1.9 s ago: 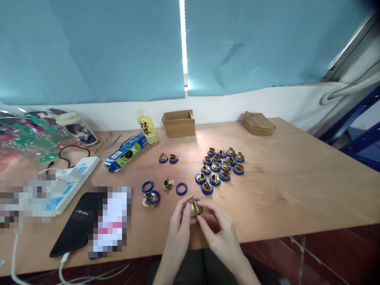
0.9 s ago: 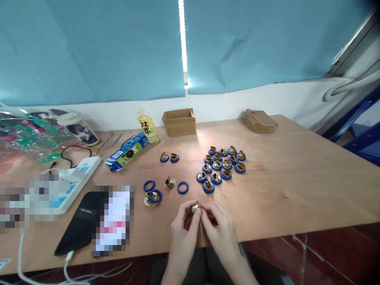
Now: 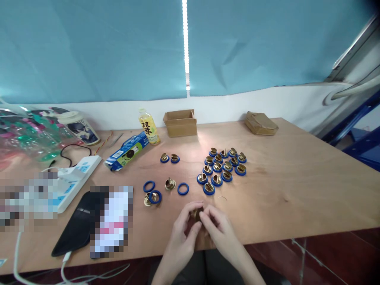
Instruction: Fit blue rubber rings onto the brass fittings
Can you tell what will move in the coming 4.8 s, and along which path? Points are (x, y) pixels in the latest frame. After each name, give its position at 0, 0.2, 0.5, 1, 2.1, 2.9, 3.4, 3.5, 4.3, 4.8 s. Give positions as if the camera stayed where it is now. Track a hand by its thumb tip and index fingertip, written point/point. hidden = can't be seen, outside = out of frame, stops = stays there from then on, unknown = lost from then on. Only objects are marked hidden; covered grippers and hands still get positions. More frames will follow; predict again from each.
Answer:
brass fitting: (197, 215) (191, 209) (179, 207) (171, 203) (167, 204) stops
brass fitting: (209, 188) (209, 188) (209, 188) (209, 188) (193, 211) (194, 216) (197, 214) (196, 214) (196, 217) (197, 218)
blue rubber ring: (209, 190) (209, 190) (209, 190) (209, 190) (198, 205) (194, 211) (195, 210) (195, 210) stops
left hand: (199, 219)/(201, 206) (193, 211)/(189, 201) (183, 210)/(182, 200) (172, 204)/(177, 197) (202, 212)/(192, 202) (204, 226)/(201, 210) (197, 217)/(200, 207) (197, 218)/(200, 209) stops
right hand: (203, 212)/(208, 227) (213, 202)/(210, 216) (210, 205)/(204, 205) (226, 209)/(220, 206) (213, 215)/(209, 208) (201, 218)/(197, 210) (205, 218)/(201, 209) (205, 218)/(201, 210) (205, 219)/(201, 213) (205, 220)/(203, 216)

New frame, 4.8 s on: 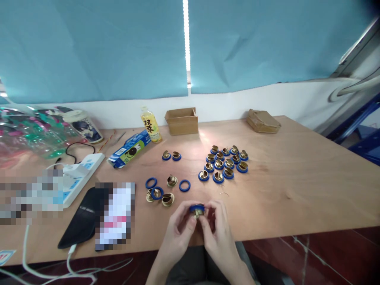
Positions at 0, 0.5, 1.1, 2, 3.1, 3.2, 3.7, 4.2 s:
brass fitting: (198, 213) (204, 210) (200, 209) (203, 209) (211, 199) (202, 204) (204, 210) (203, 222)
blue rubber ring: (197, 208) (206, 208) (199, 209) (203, 215) (187, 203) stops
left hand: (197, 215)/(200, 207) (198, 215)/(204, 207) (196, 215)/(193, 211) (198, 219)/(197, 217) (184, 207)/(182, 202) (192, 209)/(197, 208) (200, 208)/(199, 208) (208, 225)/(210, 218)
right hand: (205, 216)/(203, 212) (210, 213)/(206, 203) (206, 216)/(203, 204) (204, 215)/(207, 214) (213, 208)/(217, 210) (209, 214)/(209, 216) (218, 218)/(217, 210) (211, 222)/(202, 221)

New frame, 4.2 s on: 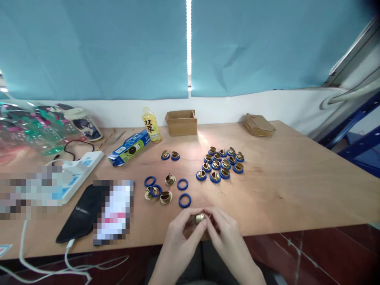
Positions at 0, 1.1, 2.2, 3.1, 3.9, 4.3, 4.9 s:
brass fitting: (199, 218) (178, 210) (167, 209) stops
brass fitting: (201, 174) (201, 174) (192, 190) (198, 213) (199, 217) (198, 212) (198, 211)
blue rubber ring: (201, 177) (201, 177) (190, 192) (197, 209) stops
left hand: (204, 221)/(207, 214) (183, 216)/(183, 205) (189, 212)/(189, 204) (201, 216)/(204, 206) (202, 220)/(206, 207) (188, 218)/(197, 212) (191, 218)/(193, 210)
right hand: (207, 218)/(199, 217) (217, 203)/(216, 212) (197, 188)/(203, 199) (207, 215)/(203, 209) (210, 219)/(205, 214) (208, 217)/(200, 209) (204, 217)/(196, 212)

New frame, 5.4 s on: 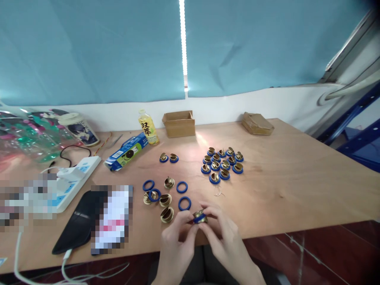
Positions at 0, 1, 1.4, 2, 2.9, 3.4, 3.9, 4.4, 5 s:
brass fitting: (199, 217) (202, 217) (202, 216) (203, 209) (208, 204) (220, 200) (206, 206) (202, 210) (201, 218)
blue rubber ring: (199, 218) (202, 218) (203, 217) (203, 210) (206, 217) (194, 212) (189, 202) stops
left hand: (194, 222)/(195, 221) (199, 227)/(202, 225) (199, 226)/(202, 226) (199, 220)/(197, 220) (198, 227)/(203, 229) (189, 215)/(187, 210) (201, 209)/(205, 205) (199, 209)/(204, 206) (209, 222)/(206, 217)
right hand: (205, 225)/(202, 214) (207, 222)/(203, 216) (207, 222)/(204, 215) (211, 213)/(209, 211) (215, 204)/(215, 208) (225, 201)/(223, 202) (212, 220)/(207, 217) (212, 222)/(208, 214) (210, 220)/(204, 218)

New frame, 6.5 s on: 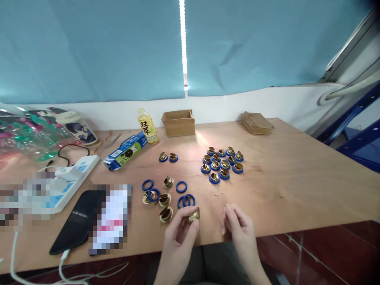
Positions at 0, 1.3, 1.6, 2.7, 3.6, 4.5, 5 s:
brass fitting: (194, 215) (186, 207) stops
brass fitting: (214, 177) (206, 190) (199, 214) (199, 226) (194, 227) (207, 225) (231, 208)
blue rubber ring: (214, 180) (202, 191) (197, 210) (195, 219) (194, 223) (203, 233) (195, 210)
left hand: (198, 221)/(198, 212) (194, 214)/(197, 205) (192, 216)/(190, 208) (205, 234)/(204, 216) (196, 234)/(195, 215) (199, 231)/(203, 227) (191, 209)/(194, 207)
right hand: (224, 206)/(223, 225) (212, 189)/(211, 195) (204, 230)/(200, 232) (207, 222)/(202, 219) (203, 224)/(200, 227) (212, 219)/(210, 226) (238, 208)/(236, 216)

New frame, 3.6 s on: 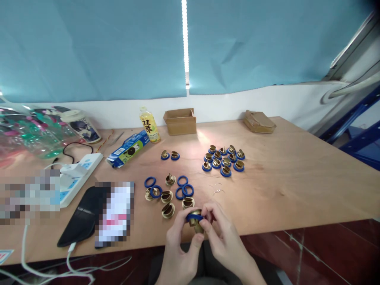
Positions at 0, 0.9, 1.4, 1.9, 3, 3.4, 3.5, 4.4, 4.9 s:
brass fitting: (196, 222) (208, 220) (232, 204) (222, 212) (204, 231) (206, 229) (207, 229) (197, 216) (202, 180)
blue rubber ring: (195, 218) (205, 227) (197, 205) (197, 196) stops
left hand: (197, 229)/(196, 211) (200, 225)/(204, 222) (193, 205)/(195, 203) (214, 218)/(215, 204) (213, 247)/(205, 228) (211, 240)/(209, 228) (211, 237)/(210, 227) (201, 219)/(203, 212) (203, 180)/(204, 177)
right hand: (205, 219)/(202, 221) (213, 215)/(212, 221) (239, 204)/(237, 212) (220, 221)/(230, 228) (209, 235)/(216, 253) (210, 234)/(221, 252) (211, 233)/(222, 250) (227, 199)/(226, 209) (229, 187)/(228, 185)

